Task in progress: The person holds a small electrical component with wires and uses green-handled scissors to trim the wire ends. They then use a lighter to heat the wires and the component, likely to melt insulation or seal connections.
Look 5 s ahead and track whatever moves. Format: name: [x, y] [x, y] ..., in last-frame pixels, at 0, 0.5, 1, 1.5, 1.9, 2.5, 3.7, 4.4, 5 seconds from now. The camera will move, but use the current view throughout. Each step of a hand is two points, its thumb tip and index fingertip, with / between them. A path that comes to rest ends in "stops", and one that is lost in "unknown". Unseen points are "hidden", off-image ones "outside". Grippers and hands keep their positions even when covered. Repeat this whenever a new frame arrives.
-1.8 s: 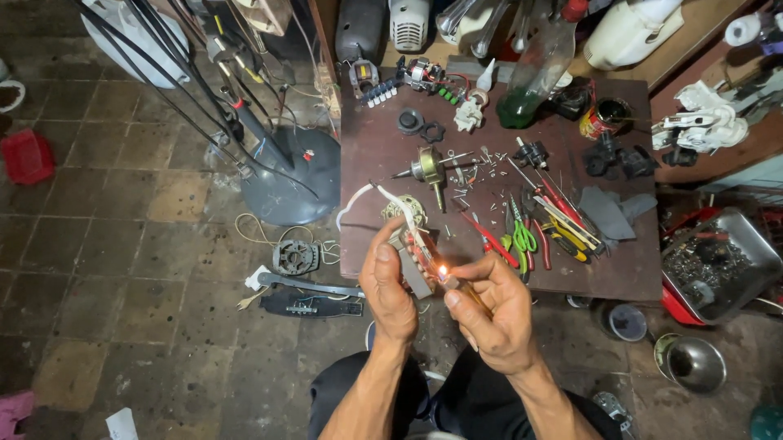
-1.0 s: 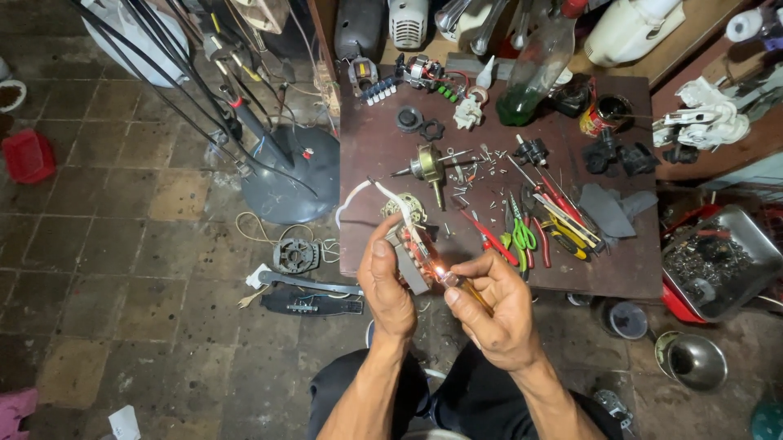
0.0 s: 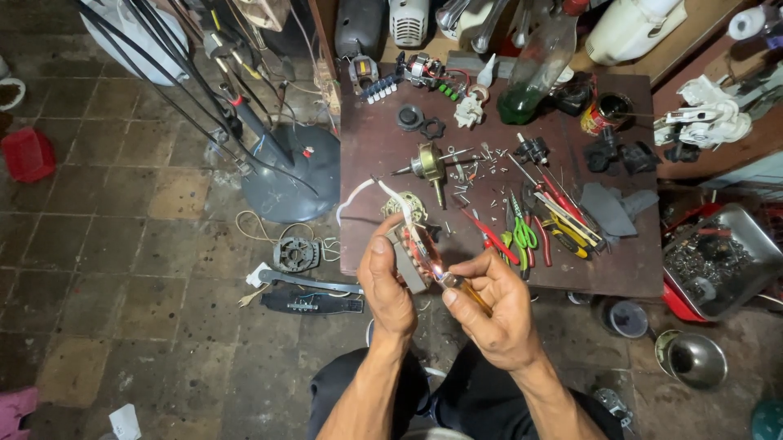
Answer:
amber lighter: [464, 290] [464, 289] [463, 288] [460, 288] [459, 288] [457, 288] [491, 270] [488, 296] [474, 308]
left hand: [376, 242]/[405, 216] [385, 243]/[402, 213] [393, 246]/[398, 214] [387, 245]/[397, 216] [378, 244]/[396, 212] [369, 242]/[393, 214] [369, 248]/[402, 220] [370, 244]/[421, 236] [380, 243]/[426, 241]
right hand: [448, 295]/[455, 278] [448, 296]/[455, 279] [449, 295]/[456, 278] [447, 295]/[453, 278] [444, 296]/[452, 281] [442, 296]/[449, 279] [488, 276]/[489, 249] [451, 286]/[475, 258] [452, 280]/[449, 269]

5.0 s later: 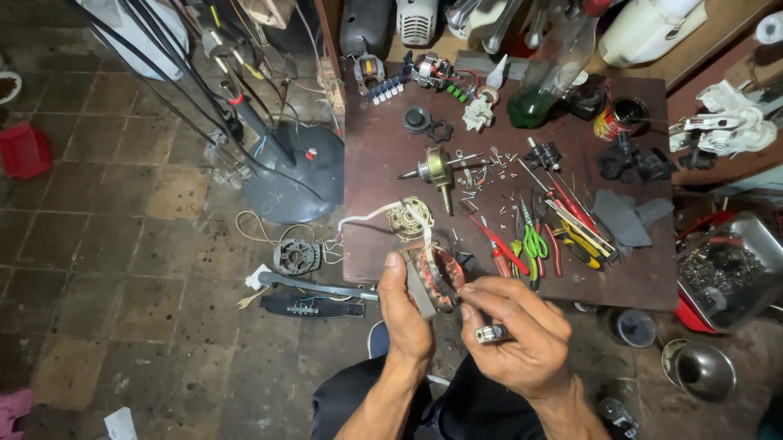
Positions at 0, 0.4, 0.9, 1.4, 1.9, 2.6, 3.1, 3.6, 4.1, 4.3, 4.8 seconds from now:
copper-wound motor stator with white cable: [432, 279] [447, 284] [452, 287] [445, 284] [452, 285] [451, 287] [449, 285] [455, 286] [460, 293] stops
amber lighter: [492, 334] [490, 336] [499, 333] [509, 339] [485, 341] [525, 313] [521, 310] [508, 310] [509, 311] [523, 308] [515, 311]
left hand: [389, 258]/[437, 255] [415, 258]/[446, 256] [427, 255]/[425, 292] [424, 248]/[433, 290] [435, 251]/[433, 296] [429, 256]/[442, 290] [435, 263]/[435, 250] [442, 262]/[437, 254] [444, 262]/[450, 289] stops
right hand: [468, 303]/[465, 291] [476, 307]/[479, 300] [485, 305]/[487, 307] [472, 312]/[474, 293] [481, 303]/[482, 303] [479, 300]/[487, 310] [478, 304]/[494, 295] [481, 306]/[498, 302] [478, 305]/[492, 311] stops

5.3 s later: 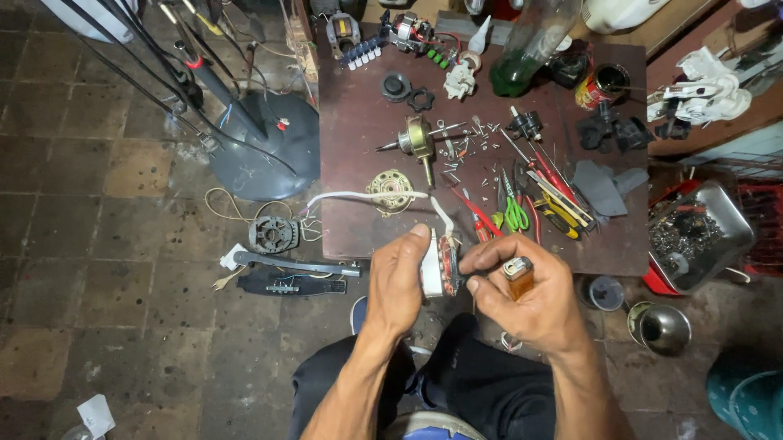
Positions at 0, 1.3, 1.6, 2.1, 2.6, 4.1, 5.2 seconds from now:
amber lighter: [519, 276] [506, 280] [491, 293] [480, 297] [482, 290] [491, 284] [490, 284]
left hand: [422, 234]/[427, 273] [425, 235]/[421, 273] [424, 234]/[433, 240] [434, 241]/[432, 237] [430, 239]/[433, 252] stops
right hand: [468, 278]/[479, 270] [474, 284]/[475, 274] [469, 280]/[464, 266] [479, 291]/[478, 288] [458, 291]/[459, 291] [457, 286]/[461, 288] [461, 296]/[462, 294]

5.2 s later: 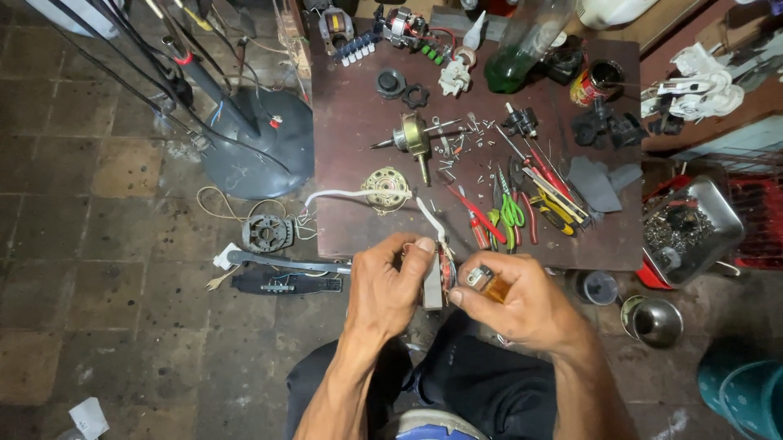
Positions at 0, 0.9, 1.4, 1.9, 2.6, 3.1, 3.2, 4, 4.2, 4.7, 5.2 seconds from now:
copper-wound motor stator with white cable: [437, 274] [428, 272] [430, 268] [427, 268] [417, 265] [415, 265] [414, 266] [416, 270] [417, 271] [431, 278] [439, 279]
amber lighter: [488, 284] [493, 279] [502, 275] [513, 274] [526, 275] [530, 276] [529, 277] [534, 280] [535, 281] [535, 279] [529, 274]
left hand: [429, 240]/[433, 249] [410, 240]/[422, 261] [409, 236]/[430, 246] [402, 245]/[415, 224] [405, 276]/[400, 222] [407, 282]/[396, 223] [406, 282]/[396, 224] [398, 290]/[401, 225] [398, 289]/[402, 225] [397, 269]/[423, 227] [397, 253]/[441, 245]
right hand: [459, 296]/[460, 294] [447, 301]/[452, 272] [460, 276]/[457, 273] [461, 274]/[465, 267] [478, 279]/[502, 263] [480, 281]/[514, 267] [480, 281]/[514, 267] [484, 285]/[515, 271] [484, 284]/[517, 271] [484, 280]/[517, 267] [482, 272]/[515, 262]

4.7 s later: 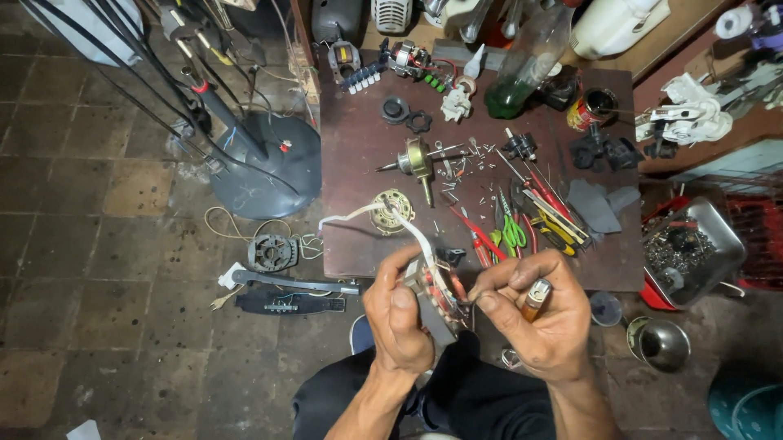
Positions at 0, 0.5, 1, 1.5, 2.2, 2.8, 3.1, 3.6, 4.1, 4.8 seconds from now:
copper-wound motor stator with white cable: [436, 298] [443, 299] [442, 299] [436, 295] [430, 295] [415, 285] [417, 288] [416, 292] stops
amber lighter: [536, 299] [530, 294] [527, 292] [524, 287] [524, 289] [479, 290] [478, 301] [475, 303] stops
left hand: [403, 289]/[427, 249] [402, 274]/[444, 266] [400, 269]/[447, 281] [400, 269]/[441, 270] [396, 283]/[418, 261] [380, 274]/[403, 252] [390, 262]/[413, 249] [401, 262]/[428, 269] [408, 259]/[422, 290] [405, 260]/[413, 294]
right hand: [487, 300]/[518, 288] [484, 292]/[516, 283] [481, 289]/[511, 280] [480, 284]/[510, 276] [481, 285]/[510, 276] [477, 283]/[463, 253] [477, 289]/[454, 268] [478, 300]/[468, 286] [472, 305]/[461, 291] [472, 306]/[459, 290]

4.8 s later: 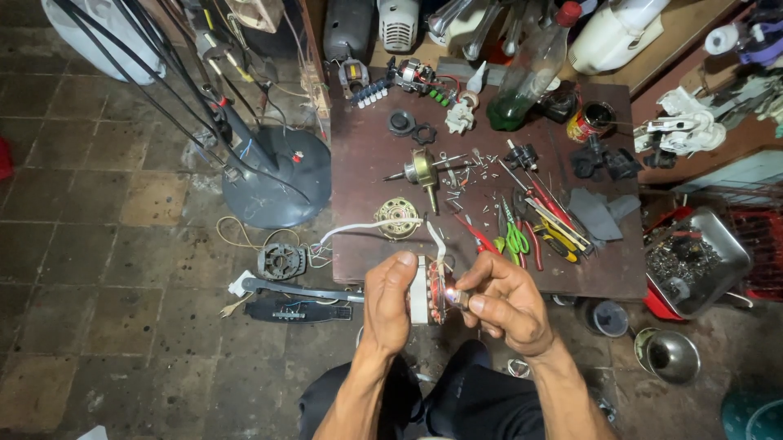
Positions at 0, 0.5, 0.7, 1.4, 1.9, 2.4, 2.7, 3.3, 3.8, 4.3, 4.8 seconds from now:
amber lighter: [473, 303] [474, 303] [474, 303] [475, 305] [474, 305] [474, 310] [474, 310] [475, 297] [520, 328] [534, 327] [532, 322]
left hand: [412, 258]/[419, 291] [414, 258]/[422, 291] [413, 259]/[424, 291] [413, 259]/[429, 287] [411, 261]/[428, 284] [405, 259]/[427, 281] [405, 260]/[429, 282] [401, 262]/[430, 274] [413, 289]/[415, 250] [436, 307]/[417, 257] [452, 319]/[421, 260]
right hand: [475, 303]/[463, 288] [474, 302]/[463, 289] [475, 302]/[462, 288] [474, 302]/[461, 288] [476, 305]/[464, 288] [476, 308]/[463, 291] [476, 309]/[462, 292] [483, 300]/[466, 278] [474, 307]/[474, 296] [477, 313]/[494, 301] [481, 319]/[519, 307]

